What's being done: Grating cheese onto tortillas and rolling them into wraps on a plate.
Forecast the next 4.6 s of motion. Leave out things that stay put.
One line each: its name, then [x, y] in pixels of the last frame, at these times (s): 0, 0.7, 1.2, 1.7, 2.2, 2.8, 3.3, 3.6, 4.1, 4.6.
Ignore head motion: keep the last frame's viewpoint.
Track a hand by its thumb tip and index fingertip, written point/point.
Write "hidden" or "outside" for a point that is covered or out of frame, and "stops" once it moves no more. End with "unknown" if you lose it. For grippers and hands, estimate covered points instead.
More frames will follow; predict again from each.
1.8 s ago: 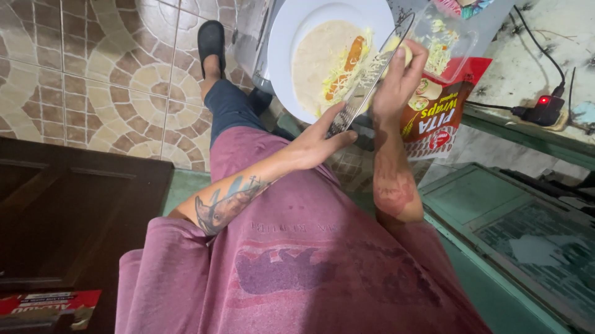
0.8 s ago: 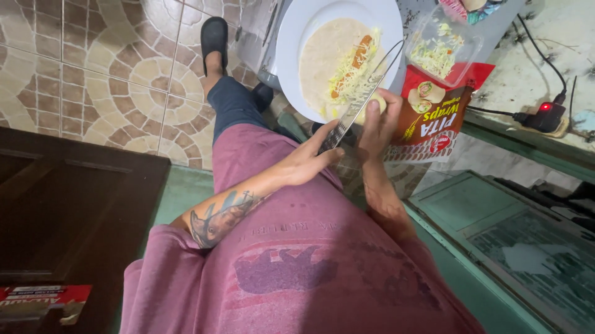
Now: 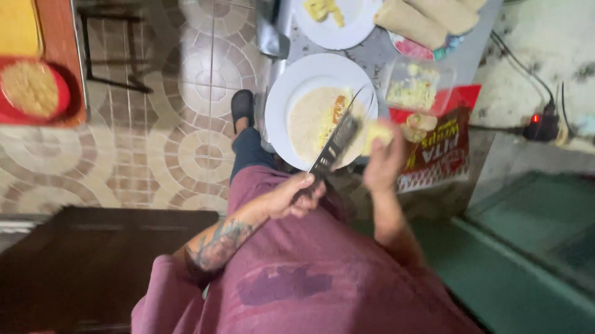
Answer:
flat metal grater: [338, 141] hidden hidden hidden hidden hidden outside stops
block of cheese: [377, 137] hidden hidden hidden hidden hidden hidden outside stops
tortilla wrap with sausage filling: [324, 123] [324, 123] [324, 123] [330, 126] [331, 120] [340, 120] [321, 129] stops

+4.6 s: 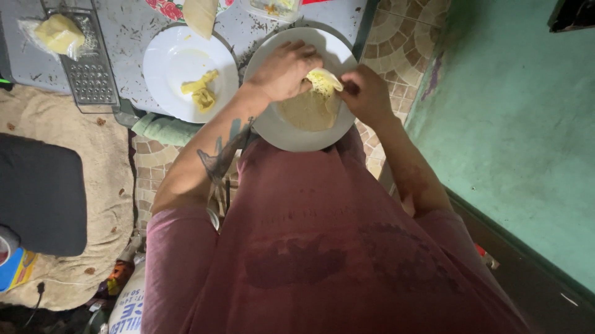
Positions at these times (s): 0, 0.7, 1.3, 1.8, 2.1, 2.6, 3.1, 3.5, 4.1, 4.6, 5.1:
tortilla wrap with sausage filling: [314, 93] [313, 99] [313, 97] [316, 98] [319, 95] [317, 98] [314, 98] [315, 102] [311, 113] [310, 116] [310, 125]
left hand: [312, 89]/[322, 69] [311, 87]/[312, 91] [314, 98]/[325, 74] [314, 98]/[320, 74] [313, 97]/[320, 75] [314, 98]/[321, 74] [317, 88]/[322, 77] [321, 104]/[323, 80] [319, 93]/[323, 83] [315, 102]/[319, 85] [312, 99]/[313, 97]
right hand: [336, 89]/[342, 82] [339, 98]/[332, 98] [328, 96]/[333, 97] [335, 97]/[338, 95] [338, 116]/[342, 115] [331, 113]/[330, 111] [328, 105]/[326, 81] [323, 104]/[324, 85] [323, 106]/[325, 91] [321, 108]/[323, 97] [322, 116]/[323, 105]

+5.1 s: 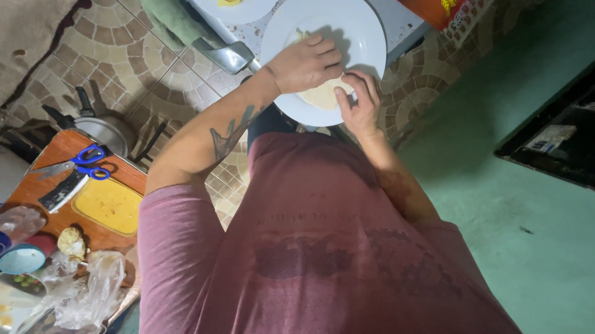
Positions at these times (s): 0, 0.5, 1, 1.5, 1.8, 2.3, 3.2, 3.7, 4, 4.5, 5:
tortilla wrap with sausage filling: [324, 87] [322, 78] [318, 68] [315, 79] [317, 81] [320, 87] [321, 90] [316, 78] [313, 81] [325, 73] [337, 46]
left hand: [333, 71]/[335, 69] [319, 69]/[326, 61] [316, 74]/[315, 61] [319, 61]/[328, 50] [314, 63]/[326, 55] [323, 73]/[330, 71] [329, 75]/[325, 83] [326, 105]/[323, 101] [327, 118]/[325, 108] [321, 107]/[303, 93] [358, 62]/[344, 52]
right hand: [339, 87]/[343, 79] [330, 85]/[342, 64] [328, 79]/[331, 61] [322, 81]/[327, 64] [326, 91]/[333, 69] [329, 94]/[337, 76] [339, 93]/[342, 86] [339, 102]/[340, 91] [329, 100]/[325, 76] [334, 100]/[338, 75] [334, 76]/[351, 62]

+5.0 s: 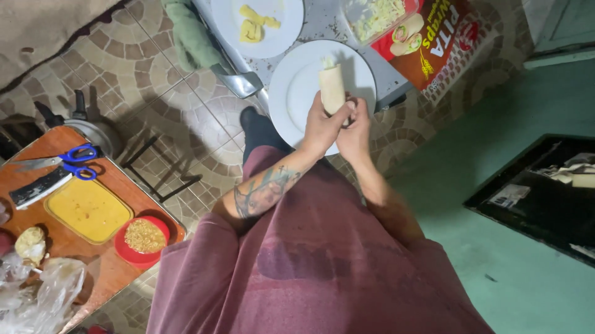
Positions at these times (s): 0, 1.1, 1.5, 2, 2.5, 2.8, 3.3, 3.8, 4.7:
tortilla wrap with sausage filling: [333, 89] [255, 48] outside outside outside outside stops
tortilla wrap with sausage filling: hidden outside outside [435, 70] [412, 81] [394, 82] [347, 97] [323, 100] [326, 96]
left hand: [349, 104]/[338, 95] [261, 70]/[243, 40] [290, 23]/outside outside outside [314, 78]/[298, 58] [354, 117]/[330, 99] [324, 120]/[311, 108] [320, 116]/[323, 110]
right hand: [327, 113]/[344, 104] outside outside [440, 82]/[450, 60] [414, 97]/[424, 79] [395, 97]/[399, 74] [354, 98]/[343, 85] [329, 109]/[328, 89] [336, 112]/[336, 76]

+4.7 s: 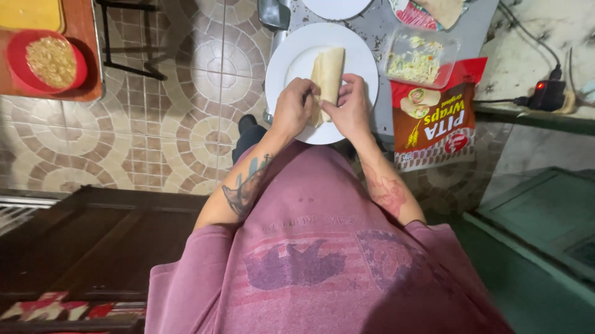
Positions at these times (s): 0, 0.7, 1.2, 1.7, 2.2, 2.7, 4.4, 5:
tortilla wrap with sausage filling: [327, 83] [331, 87] [322, 85] [323, 86] [323, 85] [326, 85] [325, 101] [325, 101]
left hand: [310, 94]/[315, 91] [305, 104]/[305, 85] [311, 119]/[307, 113] [320, 118]/[319, 120] [321, 118]/[318, 119] [318, 118]/[316, 116] outside outside
right hand: [324, 105]/[348, 76] [357, 93]/[358, 90] [345, 84]/[348, 86] [353, 88]/[354, 85] [332, 125]/[344, 103] [354, 125]/[355, 124] outside unknown

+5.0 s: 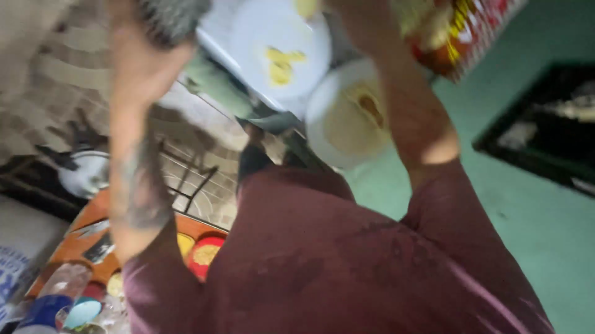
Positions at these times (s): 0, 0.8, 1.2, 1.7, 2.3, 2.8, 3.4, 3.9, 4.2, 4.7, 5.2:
flat metal grater: [173, 19] [391, 137] [408, 136] [412, 140] [413, 138] [409, 135] [406, 132] [412, 137] [414, 143] [409, 139] [407, 147]
block of cheese: hidden [422, 127] [416, 118] [416, 107] [413, 103] [405, 93] [408, 84] [416, 92] [415, 97] [420, 126] [410, 141]
left hand: [198, 39]/outside [411, 179]/[386, 152] [433, 166]/[401, 142] [438, 170]/[405, 147] [438, 168]/[406, 144] [433, 163]/[401, 139] [436, 161]/[401, 132] [439, 167]/[407, 139] [442, 172]/[410, 145] [429, 168]/[409, 139] [405, 168]/[427, 156]

